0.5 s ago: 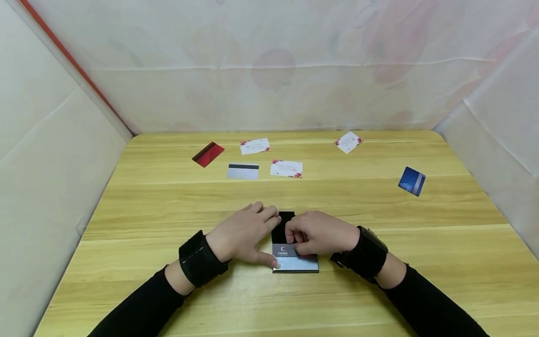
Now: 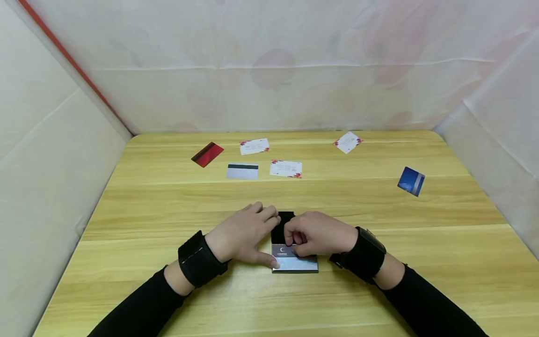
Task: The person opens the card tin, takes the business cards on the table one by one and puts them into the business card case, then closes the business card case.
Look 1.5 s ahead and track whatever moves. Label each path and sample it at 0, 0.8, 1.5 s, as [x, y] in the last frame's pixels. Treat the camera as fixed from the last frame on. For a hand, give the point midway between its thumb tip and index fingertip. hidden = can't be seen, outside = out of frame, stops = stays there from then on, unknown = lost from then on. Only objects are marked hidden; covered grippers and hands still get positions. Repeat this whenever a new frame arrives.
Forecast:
right hand: [297, 250] [351, 182] [391, 174]

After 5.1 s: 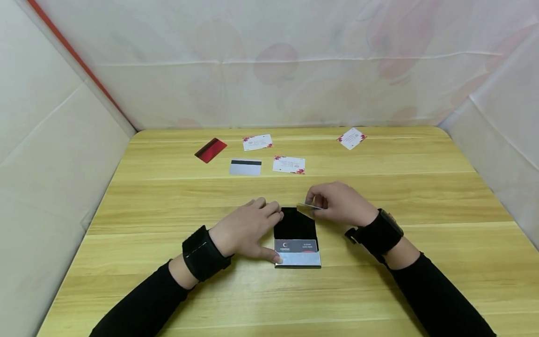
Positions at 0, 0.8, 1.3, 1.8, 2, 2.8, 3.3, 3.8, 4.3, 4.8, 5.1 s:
blue VIP card: [312, 208] [304, 223] [306, 217] [300, 226] [303, 224] [306, 212] [301, 224] [296, 239] [297, 250] stops
right hand: [315, 212] [306, 218] [314, 212] [307, 218] [302, 213] [307, 207] [304, 219] [303, 236] [302, 246] [300, 242] [301, 213]

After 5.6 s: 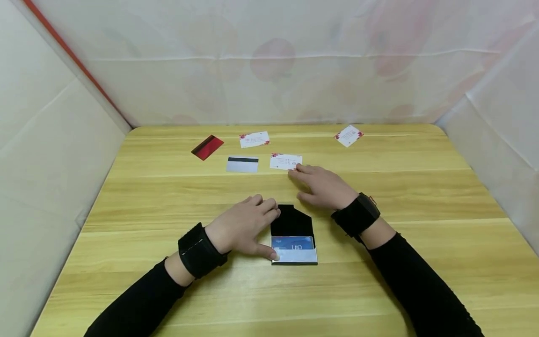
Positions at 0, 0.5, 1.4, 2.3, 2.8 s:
white business card with red floral corners: [286, 162] [299, 185] [303, 188] [301, 200] [300, 201]
right hand: [298, 184] [309, 194] [309, 192] [303, 205] [302, 201]

